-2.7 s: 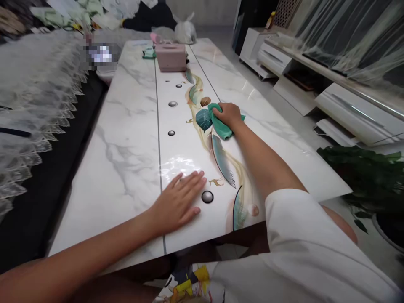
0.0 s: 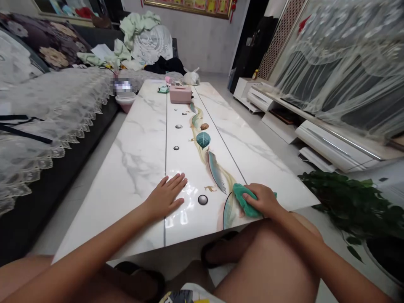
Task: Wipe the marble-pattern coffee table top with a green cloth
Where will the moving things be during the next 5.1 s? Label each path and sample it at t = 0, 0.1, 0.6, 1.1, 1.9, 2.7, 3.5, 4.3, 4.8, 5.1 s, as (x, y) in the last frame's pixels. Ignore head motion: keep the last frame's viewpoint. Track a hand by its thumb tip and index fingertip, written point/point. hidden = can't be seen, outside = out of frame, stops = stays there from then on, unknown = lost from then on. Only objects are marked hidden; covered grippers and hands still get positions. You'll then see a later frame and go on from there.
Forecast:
green cleaning cloth: (250, 200) (249, 200) (247, 178) (233, 145) (264, 205) (262, 198) (260, 189) (230, 137) (250, 165) (273, 205)
right hand: (241, 193)/(243, 197) (241, 194)/(244, 198) (237, 164)/(237, 165) (226, 136)/(228, 138) (260, 199)/(260, 203) (258, 189)/(257, 193) (253, 177)/(252, 178) (224, 129)/(227, 133) (246, 159)/(248, 165) (269, 194)/(270, 200)

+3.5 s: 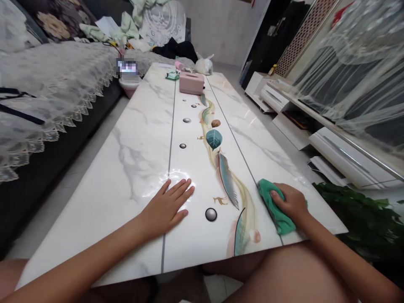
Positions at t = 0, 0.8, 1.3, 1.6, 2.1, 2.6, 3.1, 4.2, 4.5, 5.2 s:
green cleaning cloth: (278, 206) (244, 138) (266, 175) (293, 228) (278, 191) (266, 149) (271, 162) (273, 168) (267, 154) (266, 143)
right hand: (271, 191)/(267, 191) (238, 128)/(241, 133) (263, 167)/(263, 174) (290, 215)/(287, 220) (270, 174)/(270, 176) (261, 138)/(264, 141) (267, 152)/(269, 159) (267, 154)/(268, 159) (263, 142)/(266, 146) (263, 132)/(265, 136)

